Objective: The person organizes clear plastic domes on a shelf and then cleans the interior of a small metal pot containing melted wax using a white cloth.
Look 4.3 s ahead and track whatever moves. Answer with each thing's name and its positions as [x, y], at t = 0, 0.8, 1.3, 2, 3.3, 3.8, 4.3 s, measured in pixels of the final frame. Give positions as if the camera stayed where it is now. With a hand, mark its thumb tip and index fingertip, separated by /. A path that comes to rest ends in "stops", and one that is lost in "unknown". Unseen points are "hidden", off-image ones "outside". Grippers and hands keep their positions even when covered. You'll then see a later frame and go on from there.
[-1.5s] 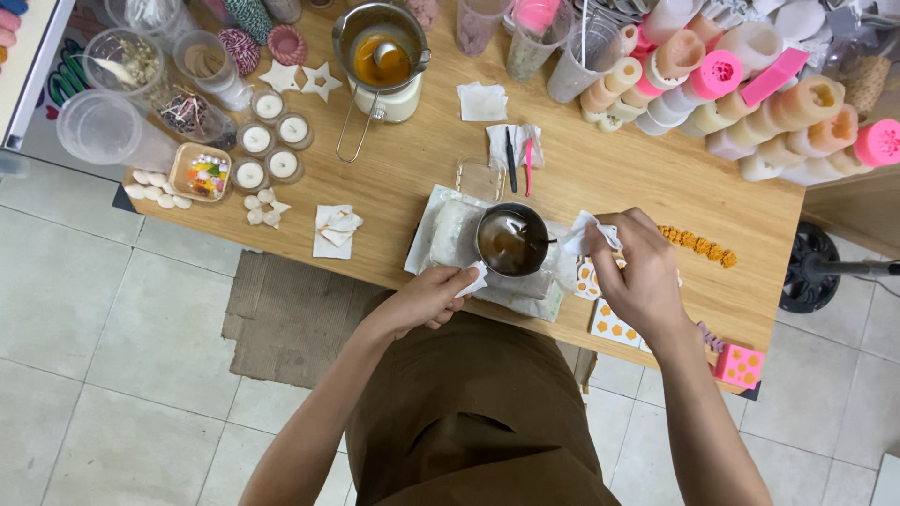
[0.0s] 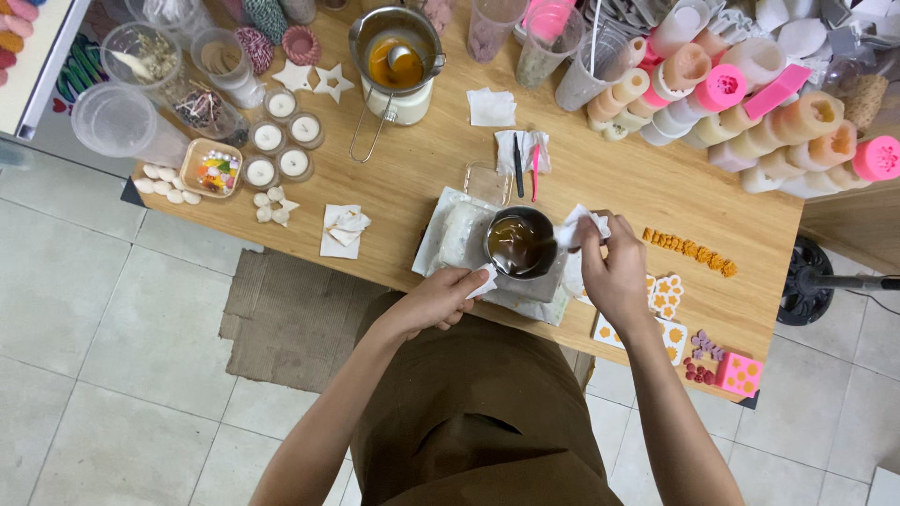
small metal pot with white-wrapped handle: [520, 243] [509, 194] [504, 142] [487, 93] stops
white wiping cloth: [579, 229] [578, 270] [574, 180] [543, 99] [613, 152] [615, 158] [615, 173]
left hand: [485, 271]/[477, 300] [479, 237]/[473, 269] [478, 178]/[475, 210] [462, 113]/[463, 145] [463, 108]/[459, 139] [453, 98]/[453, 134] [414, 125]/[437, 157]
right hand: [581, 223]/[578, 224] [582, 279]/[576, 259] [571, 178]/[582, 164] [556, 98]/[557, 98] [624, 152]/[623, 154] [627, 158]/[626, 161] [627, 172]/[627, 173]

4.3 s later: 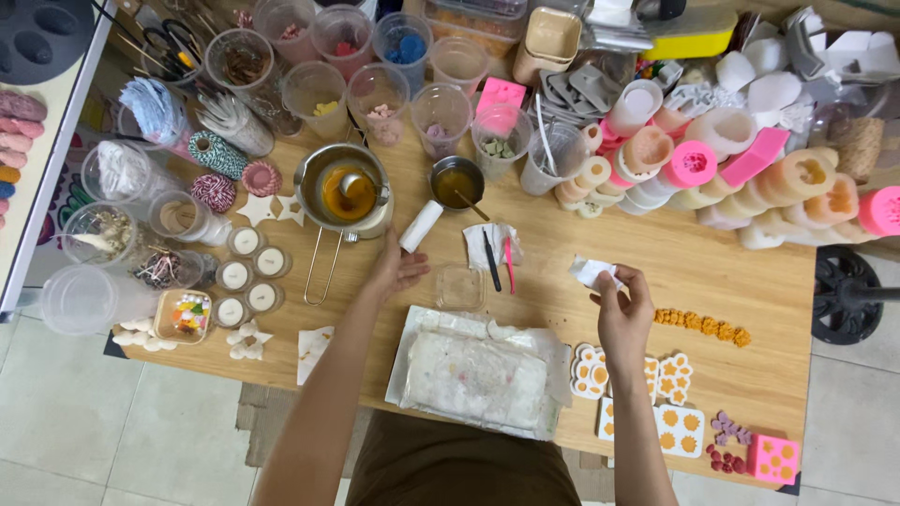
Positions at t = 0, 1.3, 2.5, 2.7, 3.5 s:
folded white tissue: [492, 245] [512, 236] [538, 218] stops
black tweezers: [491, 260] [501, 250] [529, 230] stops
pink tweezers: [509, 263] [520, 259] [550, 239] [557, 239] [548, 227]
left hand: [390, 227]/[419, 248] [365, 330]/[378, 331] [369, 336]/[382, 338] [368, 339]/[380, 340] [370, 345]/[381, 344]
right hand: [606, 274]/[606, 271] [536, 227]/[543, 234] [546, 255]/[556, 263] [554, 253]/[562, 261] [492, 287]/[508, 285]

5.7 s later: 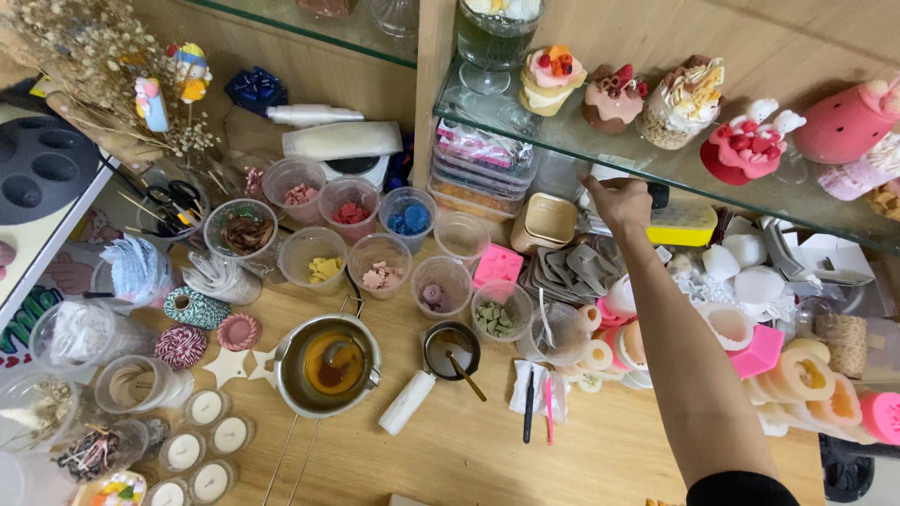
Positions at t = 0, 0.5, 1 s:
right hand: [584, 178]/[603, 189] [582, 192]/[602, 195] [520, 442]/[517, 426]

